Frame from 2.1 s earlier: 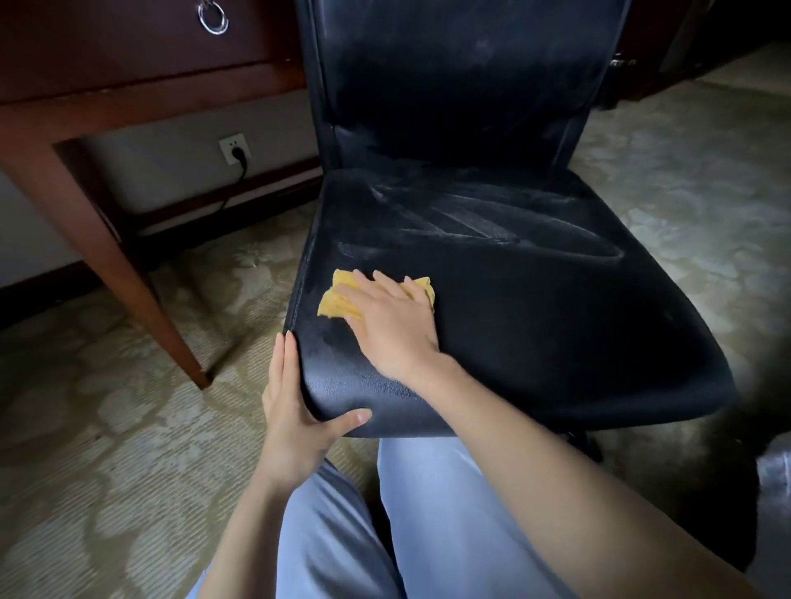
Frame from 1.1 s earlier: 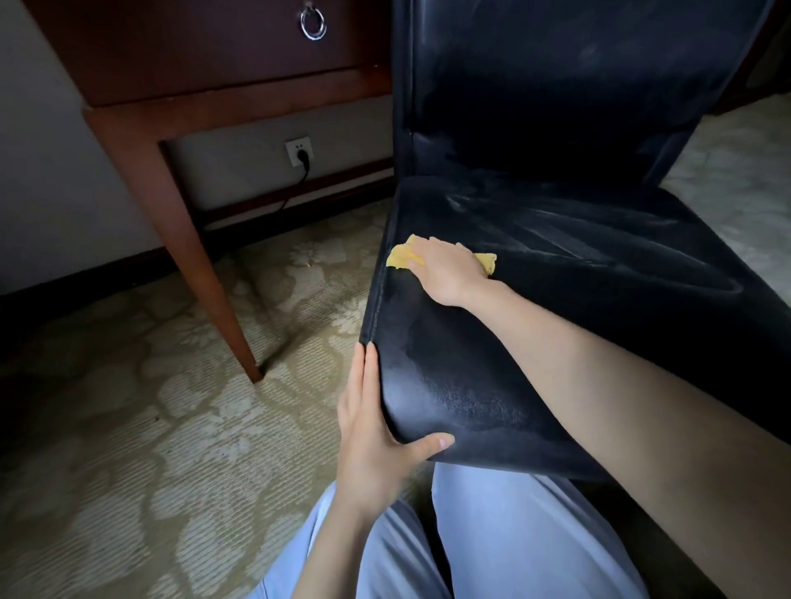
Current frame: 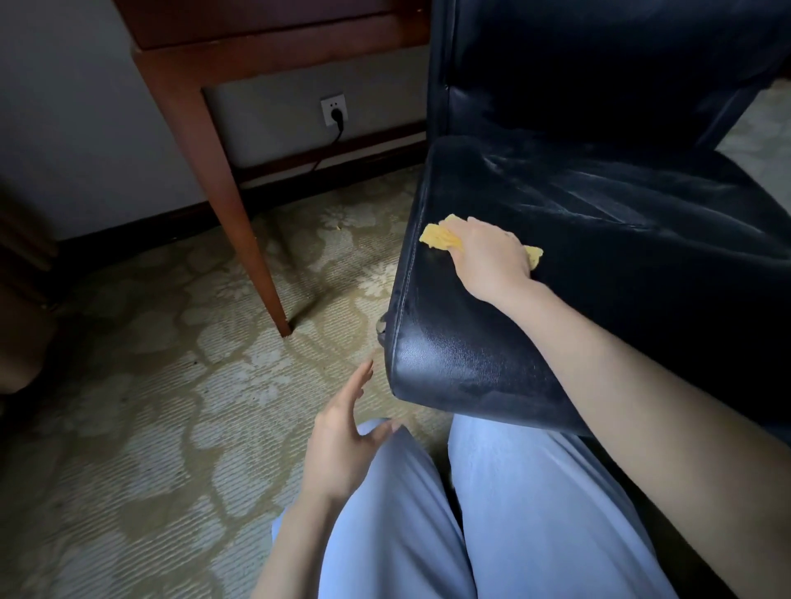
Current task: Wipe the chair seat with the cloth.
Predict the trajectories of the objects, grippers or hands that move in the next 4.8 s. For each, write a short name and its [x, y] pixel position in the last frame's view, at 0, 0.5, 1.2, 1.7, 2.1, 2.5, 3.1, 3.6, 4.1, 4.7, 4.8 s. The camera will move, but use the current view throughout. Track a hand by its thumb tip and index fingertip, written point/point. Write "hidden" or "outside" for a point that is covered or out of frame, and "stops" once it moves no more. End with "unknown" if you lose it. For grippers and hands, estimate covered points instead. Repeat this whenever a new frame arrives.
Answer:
yellow cloth: [476, 245] [426, 311] [552, 414] [692, 420] [657, 300] [557, 270] [641, 466] [761, 425] [772, 257] [695, 438] [689, 449]
black leather swivel chair: [599, 232] [599, 232] [599, 232] [606, 238] [593, 235] [591, 239] [582, 242] [584, 242] [590, 242] [599, 242] [601, 243]
left hand: [402, 422]/[374, 353] [339, 365]/[350, 341] [479, 356]/[438, 306] [451, 335]/[415, 286] [433, 296]/[395, 257] [475, 304]/[446, 263] [443, 276]/[423, 241] [485, 278]/[444, 242] [599, 341]/[566, 283] [516, 305]/[514, 262] [519, 304]/[509, 257]
right hand: [457, 242]/[444, 225] [403, 336]/[368, 316] [530, 436]/[509, 440] [682, 427]/[630, 422] [663, 312]/[630, 274] [540, 279]/[513, 256] [650, 475]/[645, 484] [785, 436]/[725, 396] [765, 264]/[762, 238] [706, 436]/[660, 411] [698, 444]/[645, 434]

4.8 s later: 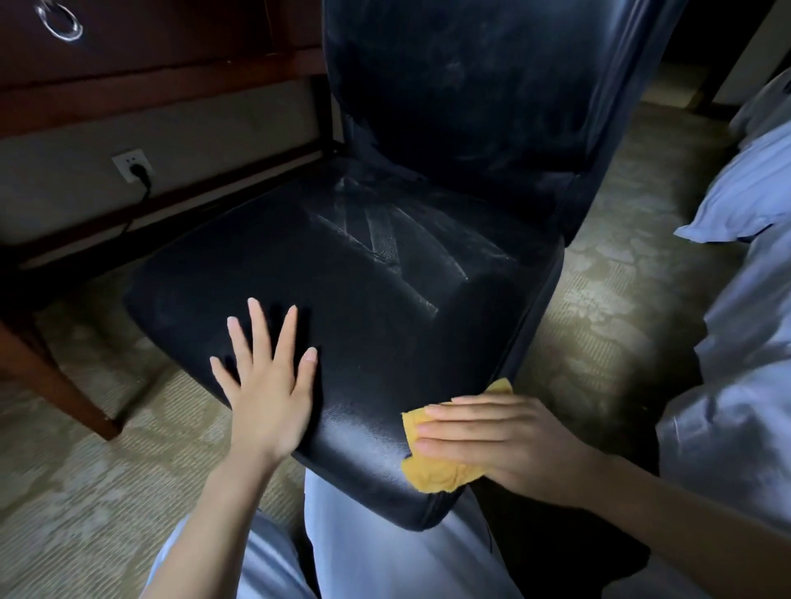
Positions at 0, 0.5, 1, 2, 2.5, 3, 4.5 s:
yellow cloth: [451, 441] [498, 258] [429, 302] [410, 240] [399, 332] [544, 279] [478, 332]
left hand: [307, 347]/[291, 303] [324, 343]/[300, 301] [316, 341]/[292, 296] [304, 337]/[285, 290] [302, 335]/[284, 292] [303, 337]/[287, 293] [325, 346]/[298, 304]
right hand: [456, 434]/[420, 440] [497, 262]/[485, 242] [424, 314]/[401, 285] [397, 239]/[388, 222] [412, 343]/[366, 327] [559, 297]/[543, 262] [503, 347]/[467, 306]

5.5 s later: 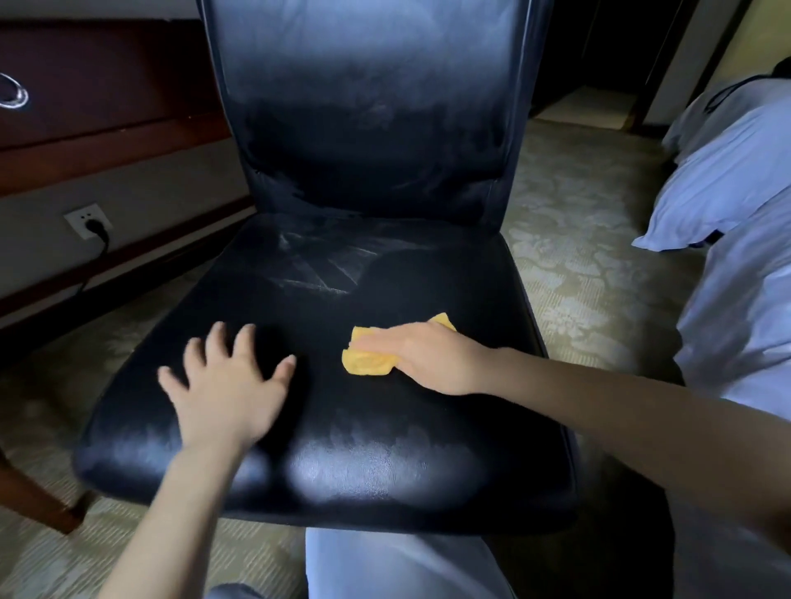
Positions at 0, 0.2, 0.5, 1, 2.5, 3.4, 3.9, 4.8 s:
yellow cloth: [389, 348] [427, 354] [438, 288] [355, 293] [507, 322] [530, 288] [426, 338] [459, 512]
black leather swivel chair: [365, 296] [363, 297] [363, 297] [353, 297] [333, 313] [343, 318] stops
left hand: [287, 350]/[244, 319] [260, 363]/[179, 327] [259, 368]/[177, 336] [272, 382]/[188, 360] [361, 439]/[243, 369] [362, 442]/[253, 366] [303, 404]/[258, 365] [288, 410]/[257, 371]
right hand: [407, 349]/[361, 349] [457, 354]/[407, 341] [452, 292]/[426, 274] [349, 298]/[322, 284] [527, 342]/[499, 304] [548, 302]/[526, 277] [427, 348]/[390, 322] [482, 487]/[436, 505]

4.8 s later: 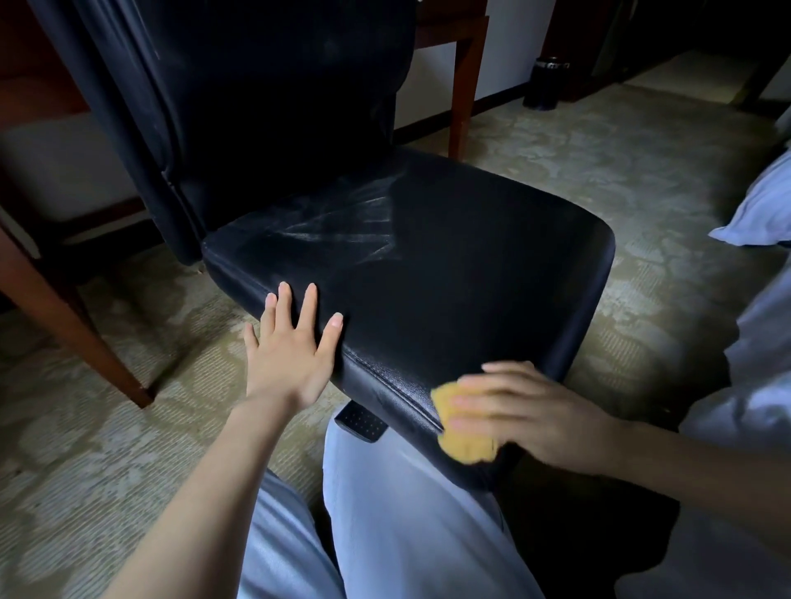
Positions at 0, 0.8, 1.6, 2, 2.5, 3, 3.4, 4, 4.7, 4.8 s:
yellow cloth: [470, 421] [426, 228] [467, 286] [400, 209] [389, 260] [437, 218] [393, 173] [383, 237] [403, 201] [382, 196]
black leather swivel chair: [386, 249] [366, 242] [371, 245] [364, 240] [369, 241] [363, 232] [348, 223] [358, 227] [345, 226] [343, 226]
left hand: [332, 317]/[309, 283] [400, 341]/[345, 316] [347, 320]/[264, 251] [345, 321]/[262, 253] [341, 318]/[263, 248] [331, 316]/[259, 239] [326, 315]/[259, 241] [323, 309]/[260, 239] [326, 313]/[254, 239] [322, 313]/[253, 240]
right hand: [494, 404]/[450, 413] [418, 221]/[403, 208] [489, 292]/[451, 280] [414, 207]/[390, 196] [397, 268]/[358, 255] [447, 212]/[418, 205] [388, 173]/[375, 161] [393, 245]/[357, 245] [415, 198]/[391, 191] [383, 188]/[367, 183]

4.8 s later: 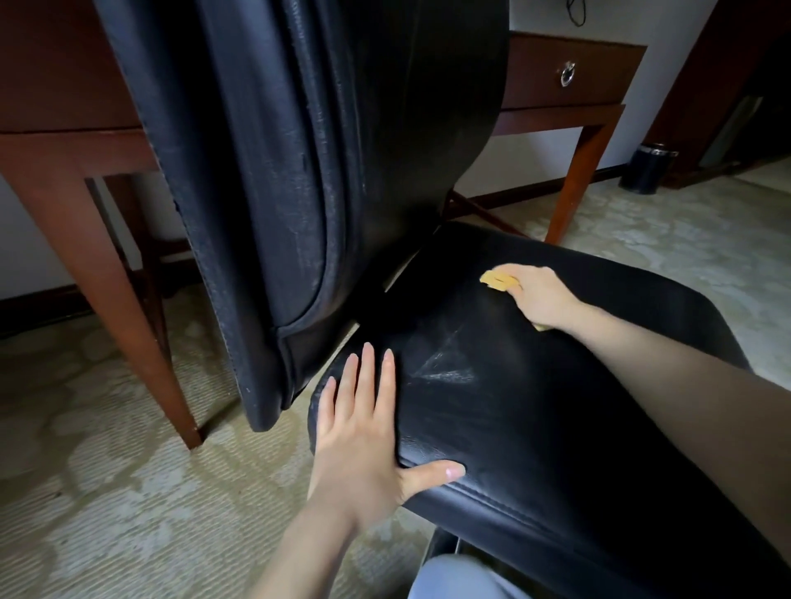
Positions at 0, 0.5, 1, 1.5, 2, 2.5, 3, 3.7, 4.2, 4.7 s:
yellow cloth: [509, 289] [468, 332] [530, 481] [651, 405] [619, 401] [587, 418] [551, 403] [439, 332] [587, 505] [581, 525]
black leather swivel chair: [492, 343] [497, 344] [505, 360] stops
left hand: [465, 472]/[384, 342] [464, 468]/[382, 338] [465, 474]/[386, 343] [463, 465]/[386, 343] [462, 465]/[386, 342] [465, 466]/[388, 344] [468, 473]/[378, 347] [465, 466]/[366, 340] [435, 427]/[373, 345] [423, 421]/[333, 378]
right hand: [514, 282]/[493, 272] [464, 343]/[435, 329] [534, 474]/[495, 464] [649, 334]/[625, 336] [610, 389]/[586, 386] [595, 365]/[576, 358] [550, 427]/[523, 384] [437, 344]/[402, 330] [601, 549]/[549, 531] [614, 536]/[542, 556]

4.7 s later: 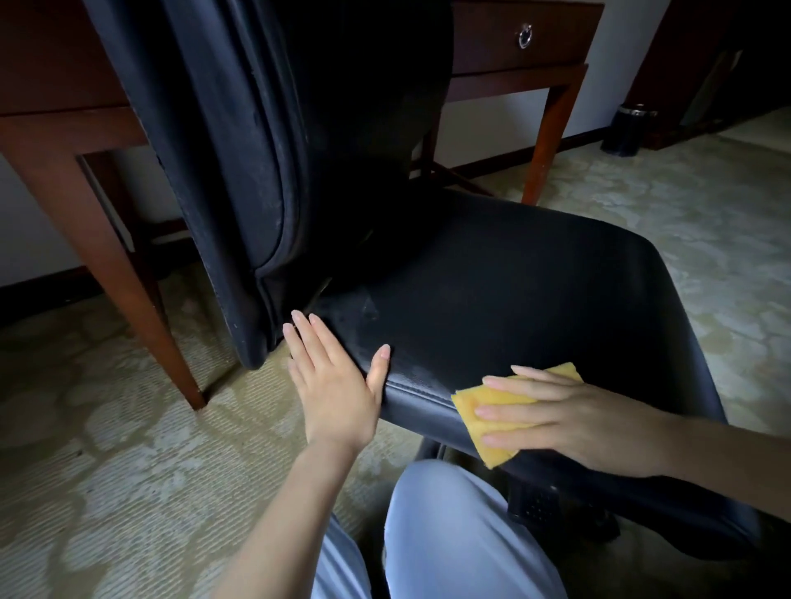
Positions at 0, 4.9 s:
yellow cloth: [509, 413] [563, 486]
left hand: [383, 343]/[307, 315] [397, 394]/[375, 325]
right hand: [538, 422]/[476, 433] [590, 505]/[533, 506]

